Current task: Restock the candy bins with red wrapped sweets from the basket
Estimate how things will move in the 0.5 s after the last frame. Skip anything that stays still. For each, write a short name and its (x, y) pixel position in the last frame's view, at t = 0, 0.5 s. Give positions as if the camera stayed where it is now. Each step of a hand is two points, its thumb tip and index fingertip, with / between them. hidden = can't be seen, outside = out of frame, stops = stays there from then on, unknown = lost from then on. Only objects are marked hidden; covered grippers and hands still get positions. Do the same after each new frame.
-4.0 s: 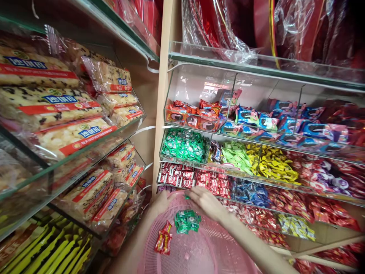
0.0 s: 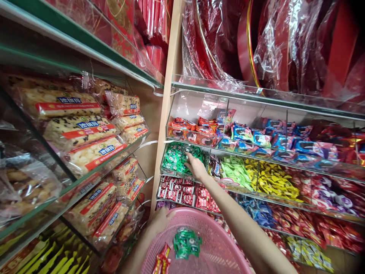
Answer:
right hand: (186, 163)/(184, 159) (181, 170)/(183, 170)

